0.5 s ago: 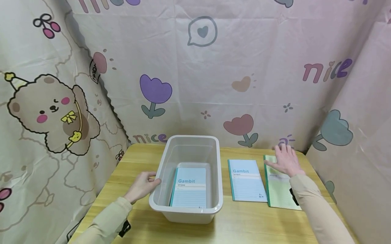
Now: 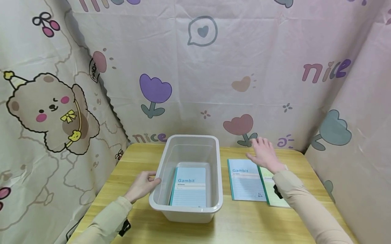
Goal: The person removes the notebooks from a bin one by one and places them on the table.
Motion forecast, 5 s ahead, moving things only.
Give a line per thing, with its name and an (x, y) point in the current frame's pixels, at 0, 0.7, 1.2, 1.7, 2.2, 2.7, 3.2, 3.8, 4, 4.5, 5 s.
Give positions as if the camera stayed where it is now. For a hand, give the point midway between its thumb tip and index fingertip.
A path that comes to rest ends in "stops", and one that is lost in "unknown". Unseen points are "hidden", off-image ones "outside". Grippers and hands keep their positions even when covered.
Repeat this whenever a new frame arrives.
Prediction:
right hand: (246, 150) (206, 149) (192, 147) (184, 148) (185, 152) (184, 152) (185, 154) (180, 154) (178, 154) (177, 156) (176, 157)

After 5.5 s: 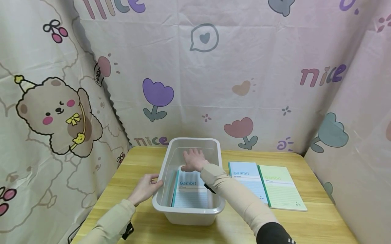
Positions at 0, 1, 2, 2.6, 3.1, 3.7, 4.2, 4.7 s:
right hand: (179, 163) (180, 166) (180, 169) (179, 171) (177, 173) (177, 177) stops

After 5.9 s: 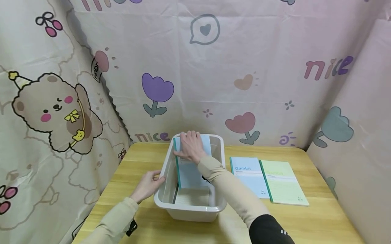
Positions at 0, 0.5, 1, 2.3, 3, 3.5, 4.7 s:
light blue Gambit notebook: (194, 162) (202, 142) (250, 146) (256, 195) (255, 200) stops
right hand: (175, 147) (183, 122) (232, 124) (236, 175) (220, 145) (190, 142) (177, 171)

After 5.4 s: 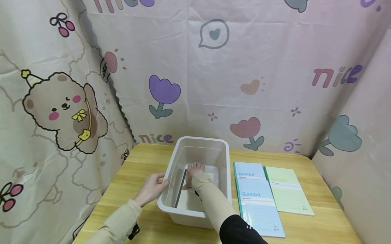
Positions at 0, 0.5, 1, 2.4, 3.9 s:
beige Gambit notebook with dark spine: (195, 190) (195, 190) (196, 190) (199, 176) (289, 175)
right hand: (183, 181) (184, 180) (184, 181) (180, 160) (267, 154)

